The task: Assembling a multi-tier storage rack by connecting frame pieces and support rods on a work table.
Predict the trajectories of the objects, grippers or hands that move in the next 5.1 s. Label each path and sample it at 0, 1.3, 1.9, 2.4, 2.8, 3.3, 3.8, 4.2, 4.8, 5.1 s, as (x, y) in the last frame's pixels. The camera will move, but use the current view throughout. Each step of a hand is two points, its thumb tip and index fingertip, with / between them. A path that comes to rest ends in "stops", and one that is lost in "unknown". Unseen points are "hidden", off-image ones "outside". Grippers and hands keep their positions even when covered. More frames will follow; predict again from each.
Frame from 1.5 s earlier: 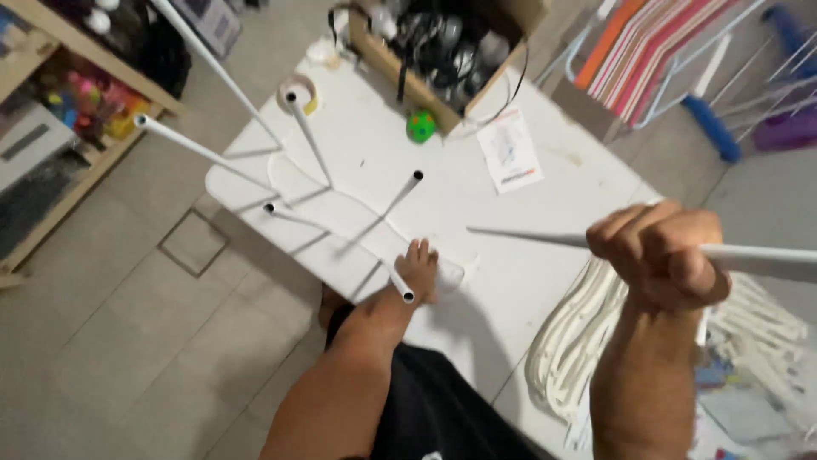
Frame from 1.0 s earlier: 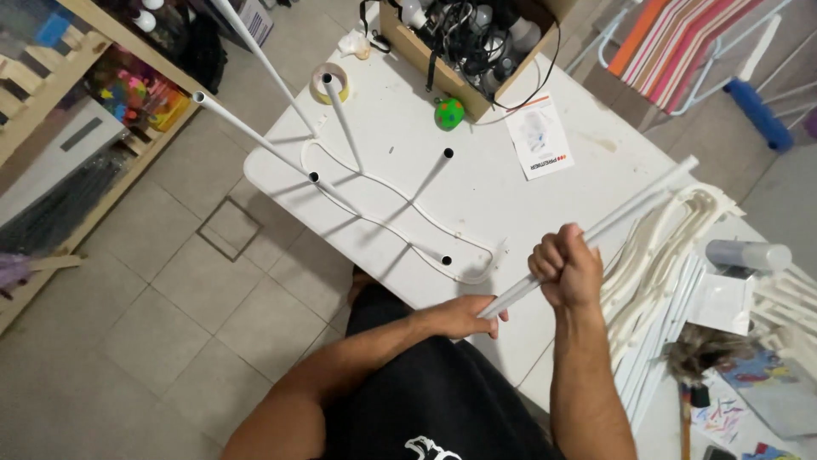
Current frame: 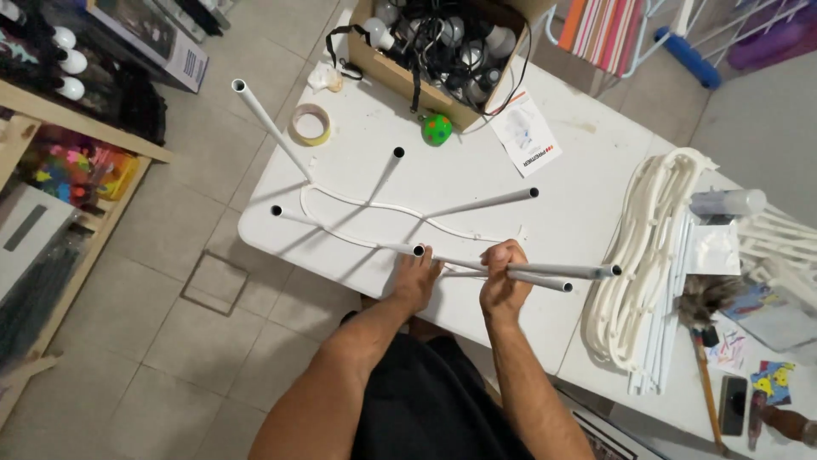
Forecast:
bunch of white rods: (530, 272) (653, 208) (525, 188) (516, 198) (583, 167) (689, 221) (570, 283) (737, 319) (684, 284) (680, 289)
left hand: (429, 281)/(442, 260) (435, 283)/(438, 267) (424, 245)/(427, 219) (424, 241)/(427, 220) (424, 238)/(428, 217) (493, 260)/(483, 238) (514, 353)/(511, 353) (556, 353)/(552, 335) (566, 339)/(550, 330) (564, 342)/(548, 334)
right hand: (501, 244)/(489, 269) (564, 202)/(589, 216) (463, 173)/(470, 196) (449, 195)/(479, 215) (571, 148)/(593, 177) (725, 170)/(702, 216) (528, 304)/(528, 310) (682, 349)/(686, 344) (680, 321)/(684, 316) (690, 315)/(697, 315)

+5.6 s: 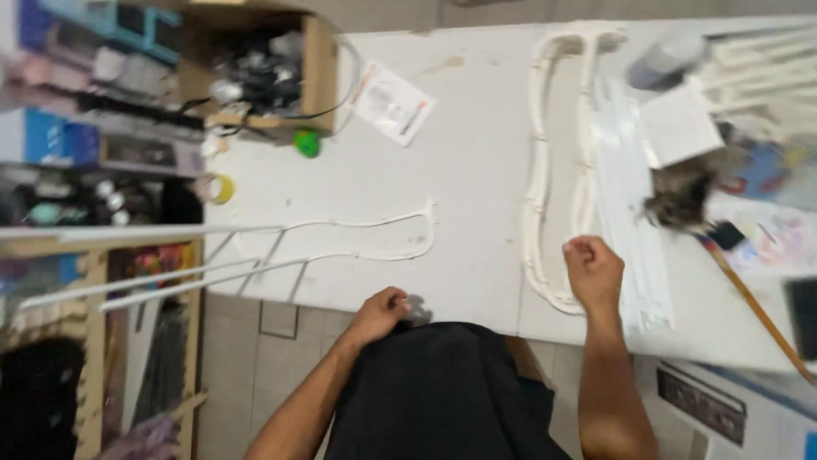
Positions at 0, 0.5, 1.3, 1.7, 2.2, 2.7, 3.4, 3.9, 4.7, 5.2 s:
bunch of white rods: (204, 284) (204, 284) (210, 282) (201, 280) (195, 278) (101, 253) (184, 218) (192, 223) (228, 194) (157, 257)
left hand: (408, 307)/(404, 296) (308, 311)/(309, 300) (272, 287)/(275, 263) (287, 297)/(284, 260) (300, 282)/(300, 258) (296, 282)/(296, 258) (283, 242)/(274, 223) (278, 243)/(275, 223) (233, 264)/(258, 247) (257, 276)/(250, 253)
right hand: (567, 249)/(571, 246) (303, 306)/(297, 292) (169, 267)/(180, 290) (159, 278)/(174, 294) (150, 274)/(172, 289) (41, 269)/(92, 264) (150, 208)/(159, 227) (148, 216)/(173, 238) (151, 211)/(176, 229) (116, 262)/(131, 269)

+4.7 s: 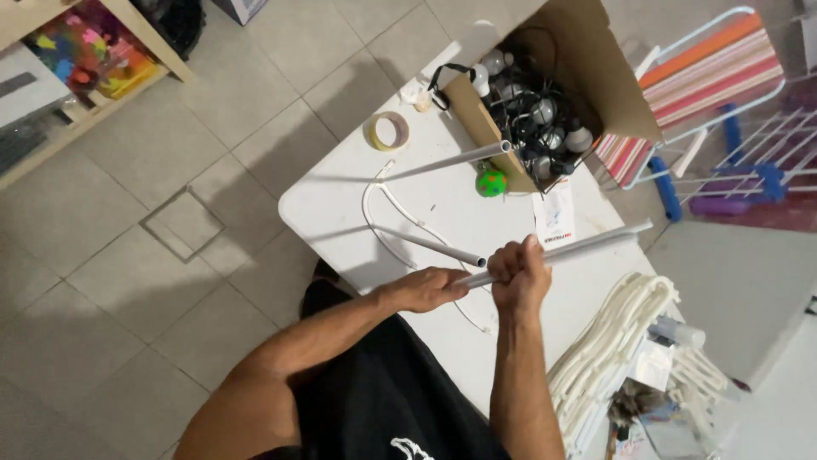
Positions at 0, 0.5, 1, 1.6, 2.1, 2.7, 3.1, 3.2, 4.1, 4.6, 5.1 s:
bunch of white rods: (543, 256) (446, 251) (443, 263) (553, 292) (465, 204) (462, 195) (466, 209) (467, 201) (523, 230) (571, 241) (531, 258)
left hand: (460, 289)/(462, 275) (375, 261)/(381, 233) (373, 257)/(380, 242) (380, 248)/(384, 240) (378, 226)/(386, 202) (384, 217)/(390, 203) (387, 210)/(383, 205) (387, 220)/(386, 210) (385, 223)/(381, 212) (491, 291)/(494, 271) (454, 354)/(451, 358)
right hand: (524, 238)/(523, 266) (423, 227)/(422, 242) (432, 230)/(422, 260) (498, 298)/(541, 308) (429, 176)/(446, 168) (443, 162)/(443, 192) (440, 178)/(454, 206) (445, 177)/(456, 203) (449, 232)/(479, 244) (608, 182)/(595, 222) (474, 304)/(477, 308)

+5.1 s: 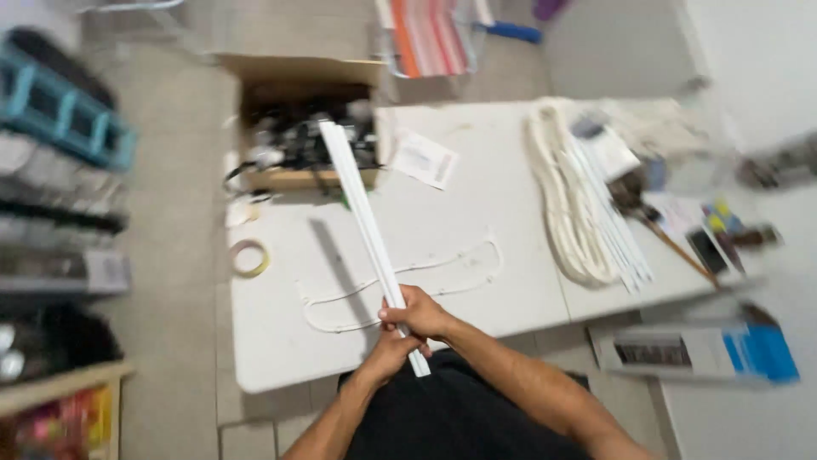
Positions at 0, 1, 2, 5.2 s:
bunch of white rods: (373, 243) (616, 192) (608, 206) (608, 206)
left hand: (426, 347)/(428, 351) (503, 301)/(490, 304) (510, 310)/(494, 311) (465, 297)/(453, 296)
right hand: (386, 309)/(393, 307) (631, 223)/(634, 223) (584, 248)/(580, 241) (623, 360)/(622, 353)

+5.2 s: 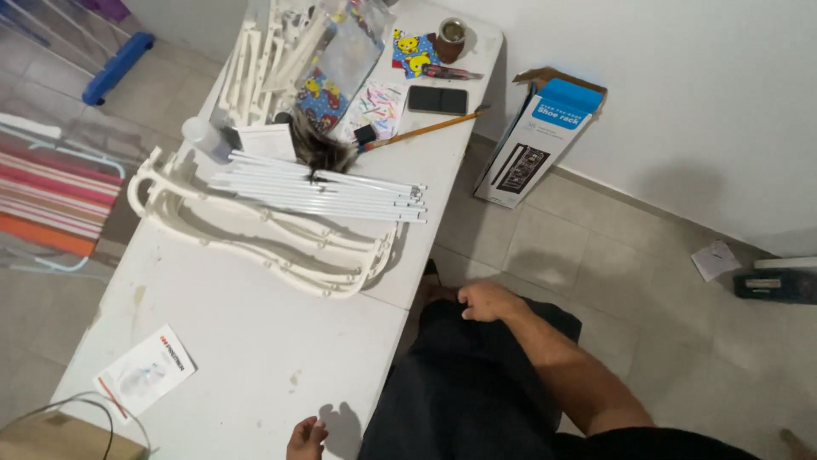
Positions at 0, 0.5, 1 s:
right hand: (462, 315)/(460, 303) (522, 147)/(528, 143) (542, 107)/(551, 103)

